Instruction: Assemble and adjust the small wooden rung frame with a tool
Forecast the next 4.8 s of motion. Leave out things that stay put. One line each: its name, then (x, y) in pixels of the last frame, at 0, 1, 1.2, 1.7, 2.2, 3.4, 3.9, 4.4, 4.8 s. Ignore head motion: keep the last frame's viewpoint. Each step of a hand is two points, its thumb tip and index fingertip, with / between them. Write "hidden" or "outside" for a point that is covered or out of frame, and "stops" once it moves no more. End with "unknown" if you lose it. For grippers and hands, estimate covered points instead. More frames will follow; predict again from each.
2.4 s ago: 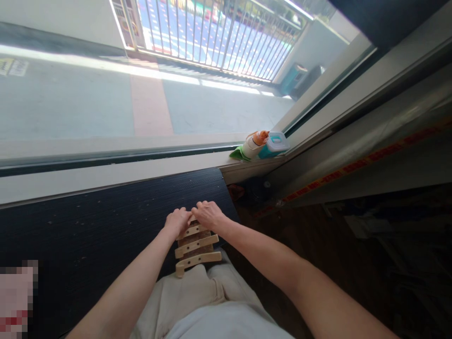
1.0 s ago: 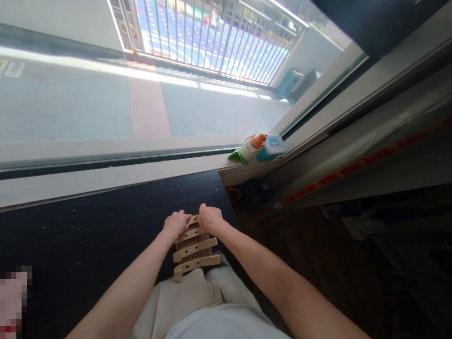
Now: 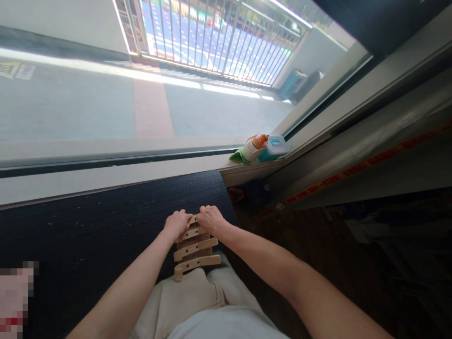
left hand: (191, 222)/(191, 223) (189, 223)/(190, 223) (189, 223)/(190, 223) (190, 224)/(187, 211) (186, 227)/(182, 216) (187, 223)/(186, 222) stops

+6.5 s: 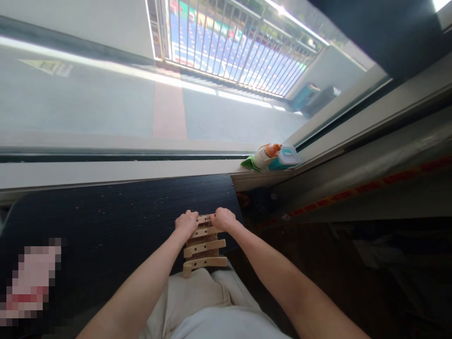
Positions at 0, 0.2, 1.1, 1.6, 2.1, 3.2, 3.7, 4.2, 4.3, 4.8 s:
small wooden rung frame: (205, 244) (206, 244) (207, 241) (207, 244) (211, 240) stops
small black-handled screwdriver: (211, 218) (220, 218) (223, 213) (221, 217) hidden hidden hidden hidden hidden hidden
left hand: (199, 221)/(197, 220) (200, 222)/(198, 221) (204, 245)/(208, 234) (196, 229)/(191, 211) (192, 231)/(190, 231) (194, 237)/(195, 231) stops
right hand: (213, 217)/(216, 221) (223, 221)/(225, 229) (224, 217)/(224, 220) (223, 220)/(222, 219) (209, 217)/(208, 218) (208, 218)/(206, 218) (204, 215)/(205, 217) unknown

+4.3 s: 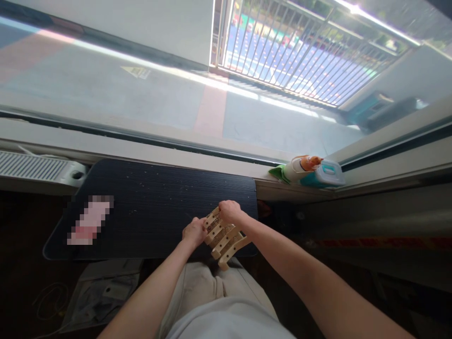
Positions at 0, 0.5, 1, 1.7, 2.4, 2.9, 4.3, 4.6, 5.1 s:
small black-handled screwdriver: hidden hidden hidden hidden hidden (225, 216) (236, 217) (235, 220) hidden
left hand: (203, 228)/(208, 222) (204, 227)/(208, 222) (205, 227)/(208, 223) (204, 228)/(208, 222) (204, 228)/(208, 221) (204, 228)/(208, 221) (211, 228)/(209, 226) (210, 241)/(207, 236) (210, 246)/(208, 246)
right hand: (221, 214)/(220, 212) (219, 212)/(221, 214) (218, 216)/(218, 217) (214, 212)/(213, 213) (215, 214)/(214, 214) (223, 221)/(227, 226) (237, 220)/(238, 218) (238, 225)/(236, 221) (232, 240)/(230, 239)

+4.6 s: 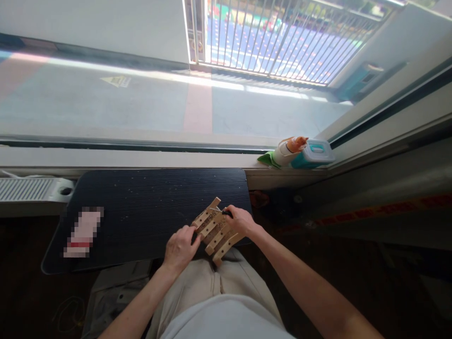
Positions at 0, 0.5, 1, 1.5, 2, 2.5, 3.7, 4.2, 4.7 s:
left hand: (200, 235)/(197, 231) (201, 241)/(200, 240) (201, 242)/(200, 242) (201, 242)/(200, 242) (201, 242)/(200, 242) (201, 242)/(200, 242) (203, 226)/(202, 221) stops
right hand: (226, 216)/(225, 213) (222, 231)/(220, 231) (216, 232)/(217, 235) (212, 234)/(213, 237) (212, 232)/(211, 226) (212, 230)/(215, 229) (209, 222)/(210, 224) (211, 218)/(211, 218) unknown

